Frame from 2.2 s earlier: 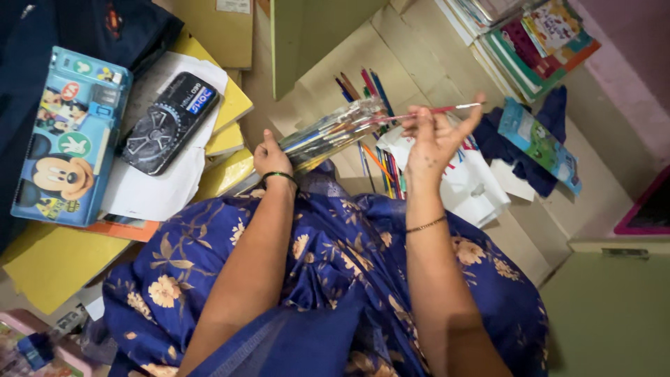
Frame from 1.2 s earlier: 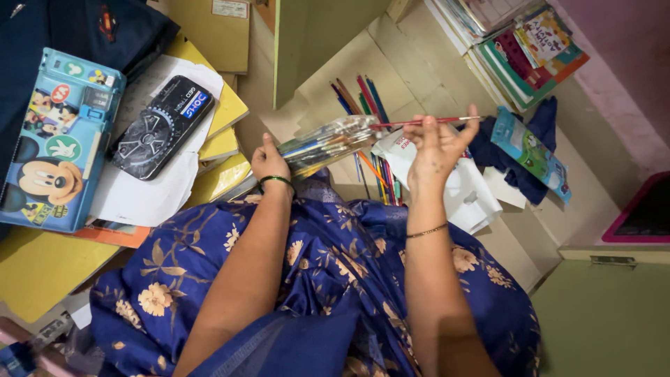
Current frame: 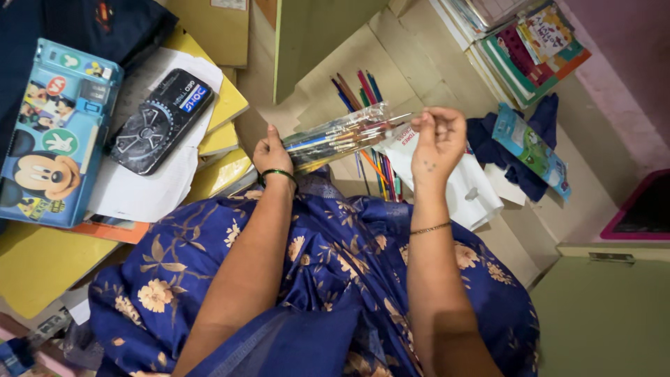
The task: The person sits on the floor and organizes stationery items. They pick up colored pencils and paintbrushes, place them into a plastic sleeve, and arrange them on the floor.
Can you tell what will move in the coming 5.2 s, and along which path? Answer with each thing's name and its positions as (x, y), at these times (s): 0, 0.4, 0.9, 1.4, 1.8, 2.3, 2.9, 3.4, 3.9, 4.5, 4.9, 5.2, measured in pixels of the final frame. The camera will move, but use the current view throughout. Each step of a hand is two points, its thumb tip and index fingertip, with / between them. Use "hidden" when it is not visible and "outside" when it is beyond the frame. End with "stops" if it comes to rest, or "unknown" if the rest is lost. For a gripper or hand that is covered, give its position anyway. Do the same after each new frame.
dark thin paintbrush: hidden hidden hidden (447, 113) (415, 116) (403, 115) (372, 118) (373, 115) (369, 112) (367, 113) hidden hidden
blue paintbrush: (361, 170) (361, 170) hidden hidden hidden hidden hidden (341, 164) (373, 153) (420, 145) (428, 168) (439, 175)
right hand: (423, 113)/(435, 105) (395, 139)/(397, 134) (369, 177)/(372, 170) (468, 118)/(475, 109) (424, 120)/(427, 110) (448, 114)/(464, 105) (403, 126)/(411, 100) (345, 177)/(344, 174) (372, 164)/(373, 160) (422, 125)/(422, 125) (440, 152)/(445, 148) (409, 166)/(409, 163)

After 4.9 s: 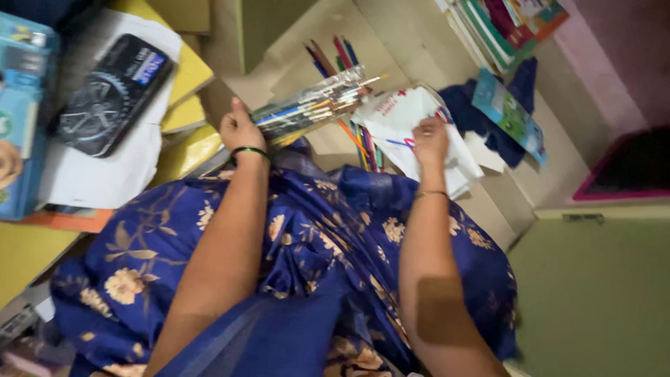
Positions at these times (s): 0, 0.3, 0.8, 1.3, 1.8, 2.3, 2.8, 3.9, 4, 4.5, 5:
clear plastic sleeve of paintbrushes: (310, 107) (312, 108) (309, 111) (308, 109) (317, 118) (312, 110) (313, 112) (307, 107) (306, 106) (303, 103) (311, 104)
blue paintbrush: (406, 143) (418, 150) (425, 86) (423, 85) (390, 97) (343, 101) (341, 104) hidden hidden hidden hidden
right hand: (418, 126)/(423, 122) (387, 141)/(387, 139) (453, 84)/(490, 77) (452, 78)/(505, 64) (411, 82)/(437, 55) (390, 90)/(393, 69) (388, 90)/(393, 87) (364, 100)/(370, 77) (366, 98)/(374, 79) (354, 101)/(361, 81) (350, 105)/(364, 76)

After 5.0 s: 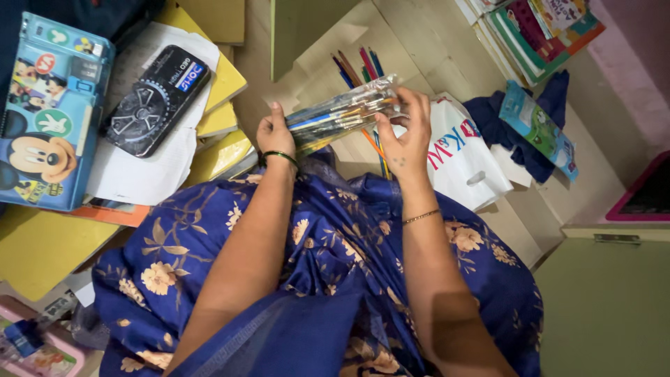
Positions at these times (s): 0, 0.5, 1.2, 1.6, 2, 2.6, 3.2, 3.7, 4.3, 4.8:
clear plastic sleeve of paintbrushes: (340, 113) (343, 116) (362, 127) (365, 122) (347, 114) (149, 119) (169, 107) stops
white printed plastic bag: (459, 153) (459, 153) (459, 153) (459, 153) (459, 153) (459, 153) (459, 153) (428, 141) (442, 128) (346, 109)
left hand: (275, 104)/(284, 122) (283, 104)/(290, 123) (305, 105)/(302, 104) (299, 97)/(313, 98) (297, 96)/(299, 101) (98, 158)/(101, 155) (122, 146)/(52, 137) (363, 145)/(353, 123) (375, 197)/(359, 146) (320, 105)/(317, 102)
right hand: (378, 116)/(393, 88) (381, 117)/(394, 89) (425, 104)/(419, 108) (440, 111)/(430, 117) (419, 110)/(408, 111) (237, 78)/(239, 57) (271, 99)/(273, 64) (390, 173)/(405, 143) (467, 91)/(477, 77) (341, 122)/(371, 73)

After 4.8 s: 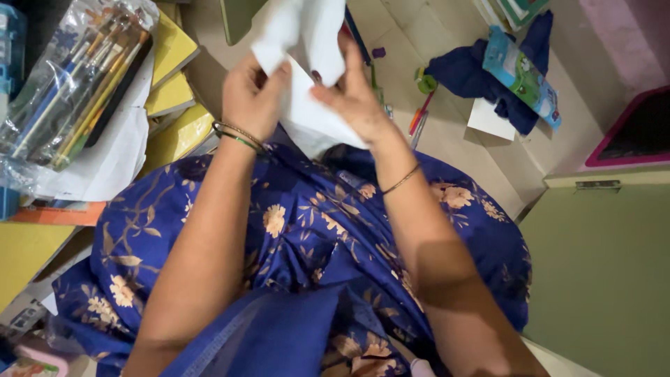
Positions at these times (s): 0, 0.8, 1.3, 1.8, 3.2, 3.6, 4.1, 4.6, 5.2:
white printed plastic bag: (306, 68) (253, 59) (310, 53) (310, 53) (310, 53) (310, 53) (284, 40) (274, 54) (274, 54)
black pen with blue cap: hidden (402, 152) (402, 152) (399, 149) (275, 87) (277, 99) (218, 72) (236, 76) (273, 86)
orange pencil: (351, 117) (351, 117) (351, 117) (351, 117) (313, 128) (285, 110) (243, 84) (253, 89) (275, 89)
left hand: (279, 66)/(276, 62) (154, 22)/(91, 19) (382, 131)/(374, 108) (378, 181)/(367, 169) (280, 87)/(282, 82) (295, 95)/(294, 105) (231, 72)/(222, 65) (251, 79)/(240, 61) (277, 80)/(279, 69)
right hand: (305, 84)/(334, 21) (331, 179)/(332, 177) (341, 142)/(346, 137) (398, 159)/(430, 129) (321, 137)/(322, 129) (297, 121)/(300, 113) (346, 132)/(354, 124) (350, 125)/(351, 128) (308, 106)/(308, 104)

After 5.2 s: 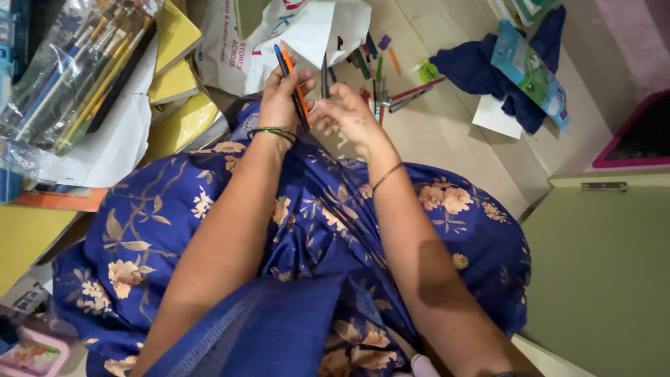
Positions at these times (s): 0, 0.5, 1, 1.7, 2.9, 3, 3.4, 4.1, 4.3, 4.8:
black pen with blue cap: (288, 79) (283, 67) (318, 83) (297, 82) (307, 80) hidden hidden hidden hidden hidden
orange pencil: (295, 82) (294, 82) (319, 103) (302, 90) hidden hidden hidden hidden hidden hidden
clear pen with dark cap: (326, 79) (417, 67) (334, 80) (306, 90) (316, 95) (332, 97) (321, 98) hidden hidden hidden
yellow pencil: (368, 120) (368, 120) (368, 120) (387, 94) (312, 107) (326, 115) (316, 92) (307, 98) (306, 94) (303, 111)
teal blue pencil: (352, 115) (352, 115) (352, 115) (352, 115) (360, 124) (343, 124) (323, 114) (315, 113) stops
purple and red pencils: (375, 114) (375, 114) (375, 114) (375, 114) (375, 114) (375, 114) (375, 114) (368, 116) (374, 117) (377, 88)
left hand: (292, 72)/(294, 61) (292, 69)/(294, 53) (334, 94)/(332, 89) (309, 90)/(313, 76) (322, 89)/(322, 89) (335, 96)/(338, 100) (327, 91)/(329, 97) (324, 89)/(323, 89) (321, 87)/(321, 88) (297, 72)/(314, 80)
right hand: (323, 100)/(322, 98) (459, 50)/(456, 49) (370, 87)/(371, 87) (400, 79)/(402, 80) (382, 86)/(380, 87) (362, 86)/(360, 87) (369, 130)/(380, 120) (372, 132)/(374, 129) (370, 134)/(376, 129) (368, 98)/(368, 103)

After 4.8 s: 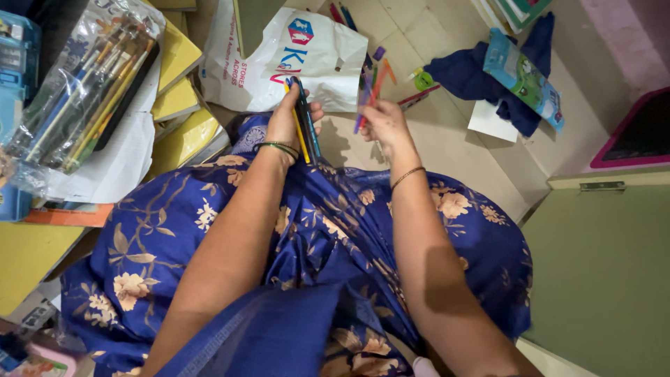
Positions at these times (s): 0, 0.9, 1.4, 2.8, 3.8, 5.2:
purple and red pencils: (368, 98) (286, 90) (292, 85) (375, 93) (312, 91) (324, 100)
white pencil: (374, 138) (374, 138) (373, 120) (352, 140) (314, 132) (328, 134)
mint green pen: (385, 115) (385, 115) (385, 115) hidden (380, 111) (367, 106)
left hand: (292, 86)/(309, 93) (298, 80)/(304, 99) (302, 84)/(305, 98) (360, 124)/(366, 131) (332, 106)/(326, 112) (341, 110)/(339, 115)
right hand: (362, 109)/(362, 113) (340, 94)/(305, 102) (376, 138)/(380, 134) (370, 123)/(367, 87) (383, 127)/(386, 125) (355, 105)/(356, 96)

